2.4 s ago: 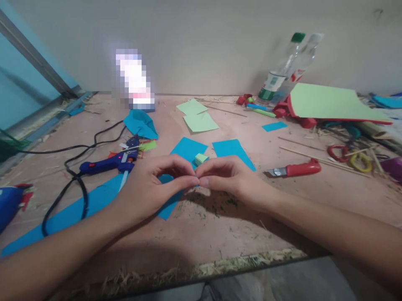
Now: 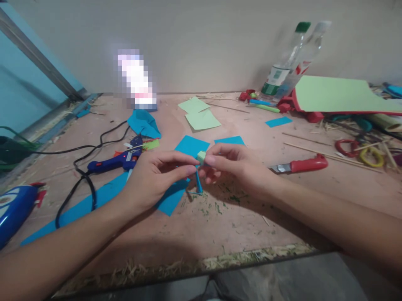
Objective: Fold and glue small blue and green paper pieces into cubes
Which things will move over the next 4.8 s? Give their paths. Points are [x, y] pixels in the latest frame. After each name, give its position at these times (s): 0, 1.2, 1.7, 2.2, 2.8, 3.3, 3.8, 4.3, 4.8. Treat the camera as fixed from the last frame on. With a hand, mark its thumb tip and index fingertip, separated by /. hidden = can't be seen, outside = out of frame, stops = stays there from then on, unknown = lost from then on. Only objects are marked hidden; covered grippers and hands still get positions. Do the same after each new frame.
small folded blue paper strip: [199, 176] [204, 181] [200, 171] [194, 169] [201, 170] [201, 169] [200, 167] [194, 170] [195, 168]
left hand: [200, 168]/[200, 164] [202, 178]/[203, 172] [202, 176]/[206, 160] [199, 170]/[202, 165] [203, 173]/[199, 172] [201, 169]/[200, 165] [198, 167]/[200, 165] stops
right hand: [203, 159]/[209, 164] [202, 169]/[206, 168] [203, 161]/[207, 162] [196, 171]/[203, 171] [194, 171]/[203, 174] [201, 172]/[197, 175] [197, 176]/[199, 176] [200, 171]/[199, 174] [204, 170]/[205, 181]

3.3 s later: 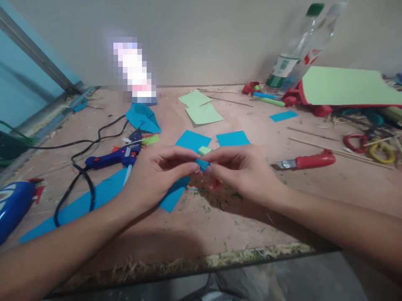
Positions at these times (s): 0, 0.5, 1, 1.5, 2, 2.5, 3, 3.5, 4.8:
left hand: [202, 165]/[201, 161] [199, 163]/[201, 161] [196, 166]/[200, 165] [199, 166]/[202, 165] [195, 163]/[200, 165] [198, 164]/[202, 164] [199, 165]/[210, 164] [201, 169]/[201, 166] [195, 175]/[198, 182]
right hand: [202, 168]/[198, 171] [198, 172]/[200, 172] [201, 167]/[200, 170] [205, 166]/[207, 178] [202, 166]/[199, 171] [200, 166]/[200, 174] [201, 163]/[207, 173] [202, 171]/[200, 173] [208, 170]/[200, 177]

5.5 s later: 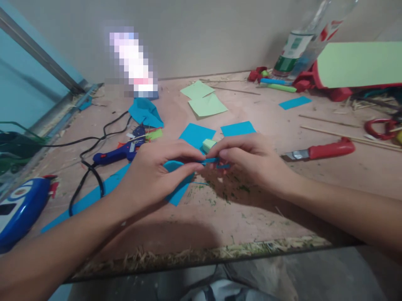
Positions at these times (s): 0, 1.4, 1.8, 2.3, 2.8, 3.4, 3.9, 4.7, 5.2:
left hand: [203, 163]/[207, 166] [203, 160]/[203, 159] [206, 163]/[205, 162] [207, 163]/[212, 163] [203, 161]/[207, 163] [207, 167]/[211, 169] [202, 164]/[205, 167] [203, 163]/[206, 165] [198, 155]/[201, 159]
right hand: [220, 155]/[208, 164] [209, 157]/[208, 160] [209, 158]/[209, 165] [208, 159]/[210, 165] [214, 160]/[207, 164] [206, 163]/[209, 169] [209, 162]/[204, 168] [207, 162]/[202, 169] [209, 161]/[201, 163]

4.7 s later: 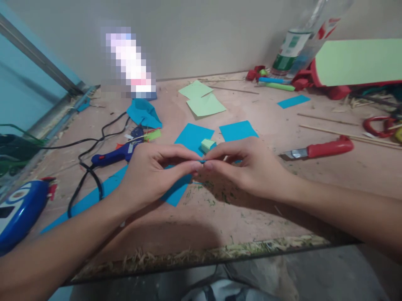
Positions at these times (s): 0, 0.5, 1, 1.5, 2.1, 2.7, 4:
small folded blue paper strip: [203, 162] [205, 158] [202, 156] [203, 158] [204, 153] [204, 158] [209, 157]
left hand: [201, 164]/[204, 166] [196, 156]/[199, 160] [201, 157]/[193, 154] [205, 159]/[188, 158] [194, 158]/[196, 161] [198, 156]/[203, 155] [200, 163]/[211, 155]
right hand: [205, 162]/[200, 170] [207, 162]/[199, 163] [210, 157]/[205, 155] [206, 154]/[205, 151] [213, 145]/[212, 143] [210, 150]/[209, 151] [209, 150]/[209, 146]

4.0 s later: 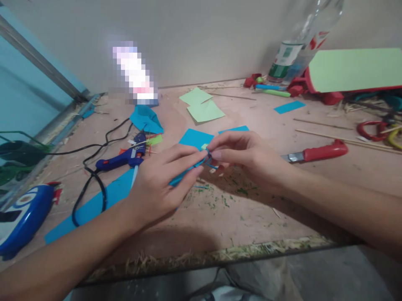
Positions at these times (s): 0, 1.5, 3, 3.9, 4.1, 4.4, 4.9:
small folded blue paper strip: [209, 161] [207, 169] [203, 166] [203, 170] stops
green and blue paper cube: [205, 148] [205, 148] [205, 148] [205, 148] [205, 148] [208, 150] [209, 139]
left hand: [200, 167]/[210, 160] [206, 169]/[202, 172] [210, 169]/[199, 165] [202, 170]/[201, 167] [192, 159]/[196, 158] [191, 158]/[197, 159] [204, 167]/[198, 154]
right hand: [208, 155]/[209, 151] [202, 171]/[205, 170] [206, 164]/[205, 164] [220, 145]/[212, 150] [216, 144]/[211, 145] [207, 157]/[206, 149] [210, 145]/[206, 134]

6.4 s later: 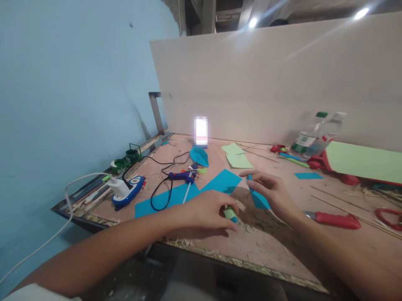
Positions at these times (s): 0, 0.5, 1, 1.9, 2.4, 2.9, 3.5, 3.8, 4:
small folded blue paper strip: [249, 178] [248, 184] [249, 193] [252, 188] [246, 188] [252, 180] [228, 154] [227, 159] hidden
blue hot glue gun: [183, 176] [183, 176] [185, 175] [203, 160] [205, 164] [202, 158] [190, 148] [167, 135] [138, 123]
creased blue paper sheet: [199, 156] [199, 156] [199, 156] [226, 163] [232, 178] [227, 174] [213, 161] [217, 171] [210, 152]
left hand: [239, 233]/[238, 219] [233, 208]/[228, 202] [182, 180]/[191, 169] [212, 166]/[203, 174] [214, 172]/[208, 177] [212, 165]/[208, 168] [203, 152]/[201, 155] [180, 132]/[178, 136] [151, 115]/[152, 119]
right hand: [245, 180]/[251, 189] [248, 186]/[247, 187] [247, 188]/[247, 194] [248, 182]/[248, 190] [244, 189]/[240, 195] [250, 181]/[247, 187] [226, 158]/[226, 164] [226, 155]/[228, 162] [213, 137]/[213, 141]

